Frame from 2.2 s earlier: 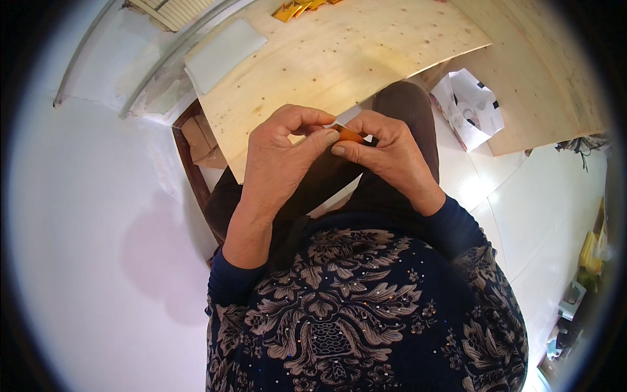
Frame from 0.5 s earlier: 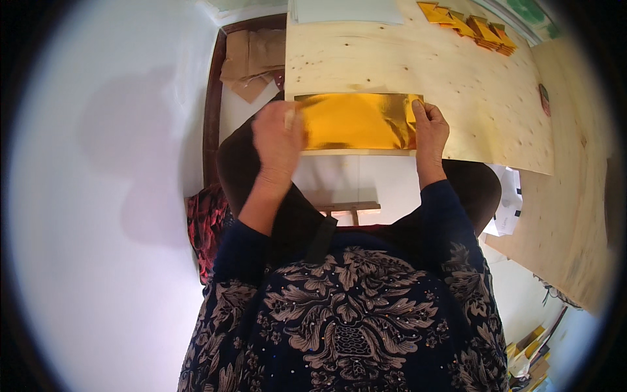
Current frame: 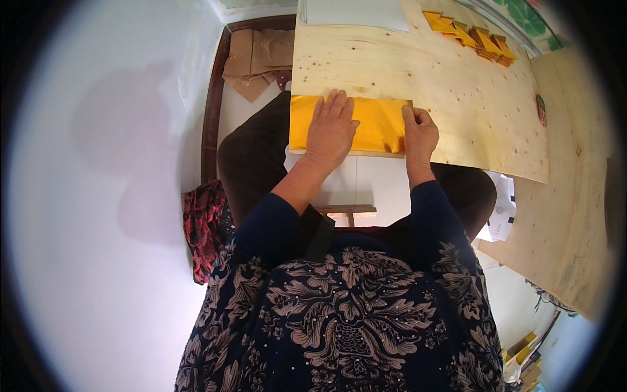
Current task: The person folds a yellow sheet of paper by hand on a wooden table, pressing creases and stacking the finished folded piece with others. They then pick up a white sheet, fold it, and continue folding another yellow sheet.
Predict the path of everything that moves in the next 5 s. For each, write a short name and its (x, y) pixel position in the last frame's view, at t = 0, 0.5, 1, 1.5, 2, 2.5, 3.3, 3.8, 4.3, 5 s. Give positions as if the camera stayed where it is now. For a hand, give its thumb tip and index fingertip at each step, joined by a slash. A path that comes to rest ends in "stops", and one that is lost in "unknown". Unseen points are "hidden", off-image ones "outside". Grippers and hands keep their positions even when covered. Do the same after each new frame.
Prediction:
yellow gold foil paper sheet: (359, 125) (349, 125) (346, 123) (357, 128) (353, 126) (347, 153) (376, 181) (382, 124) (381, 56) (363, 126)
left hand: (356, 123)/(350, 98) (352, 124)/(343, 95) (313, 115)/(290, 86) (359, 159)/(375, 124) (376, 165)/(385, 133) (377, 170)/(379, 137) (362, 169)/(359, 162) (372, 115)/(361, 73) (307, 56)/(308, 50) (309, 138)/(318, 134)
right hand: (404, 107)/(406, 111) (358, 116)/(363, 98) (374, 128)/(390, 103) (394, 137)/(395, 116) (397, 151)/(400, 132) (394, 166)/(391, 168) (418, 171)/(422, 163) (415, 90)/(417, 84) (449, 71)/(446, 64) (412, 157)/(414, 151)

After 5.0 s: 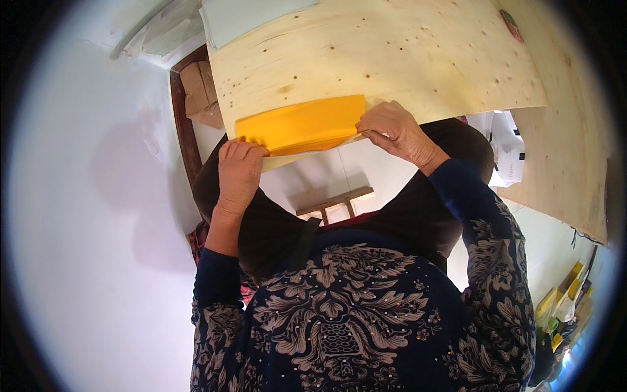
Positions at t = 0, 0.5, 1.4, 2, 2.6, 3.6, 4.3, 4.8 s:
yellow gold foil paper sheet: (302, 125) (295, 125) (313, 125) (320, 246) (238, 123) (281, 127) (270, 125) (276, 125)
left hand: (259, 157)/(264, 151) (345, 131)/(332, 114) (334, 114)/(331, 115) (323, 198)/(316, 178) (285, 141)/(282, 139) (342, 158)/(340, 153) (309, 113)/(301, 116) (300, 117)/(293, 120)
right hand: (367, 135)/(366, 129) (356, 121)/(357, 115) (354, 122)/(358, 113) (353, 210)/(353, 196) (316, 113)/(310, 110) (302, 92)/(298, 66) (360, 104)/(357, 91) (346, 117)/(348, 110)

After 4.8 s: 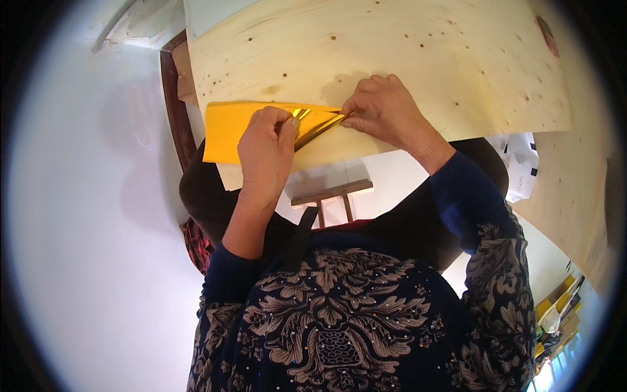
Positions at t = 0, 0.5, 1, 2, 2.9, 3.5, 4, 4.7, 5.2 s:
left hand: (291, 120)/(284, 122) (287, 123)/(283, 125) (286, 126)/(282, 128) (287, 122)/(276, 118) (288, 123)/(281, 121) (289, 121)/(283, 119) (293, 110)/(286, 107) (318, 186)/(306, 152) (321, 174)/(309, 141)
right hand: (347, 122)/(350, 113) (352, 147)/(336, 116) (352, 149)/(337, 117) (354, 145)/(340, 114) (352, 144)/(340, 115) (359, 136)/(346, 113) (291, 100)/(290, 93) (300, 95)/(301, 89) (286, 77)/(286, 59)

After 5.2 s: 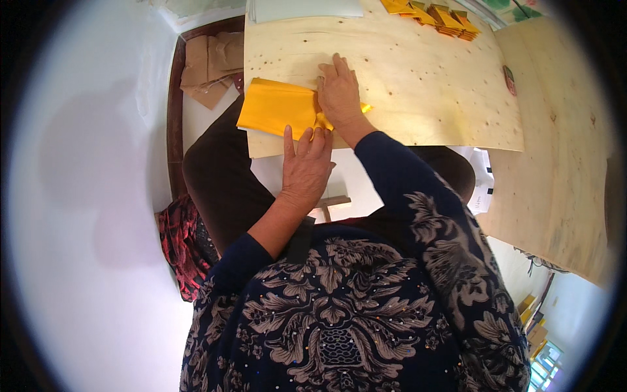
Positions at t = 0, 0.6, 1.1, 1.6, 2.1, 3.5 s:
yellow gold foil paper sheet: (294, 108) (292, 112) (294, 110) (298, 110) (298, 110) (301, 146)
left hand: (328, 166)/(328, 133) (311, 175)/(312, 143) (335, 170)/(323, 130) unknown
right hand: (319, 80)/(323, 66) (317, 82)/(328, 63) (316, 79)/(333, 57) (340, 71)/(360, 52) (333, 72)/(348, 50) (323, 168)/(320, 164)

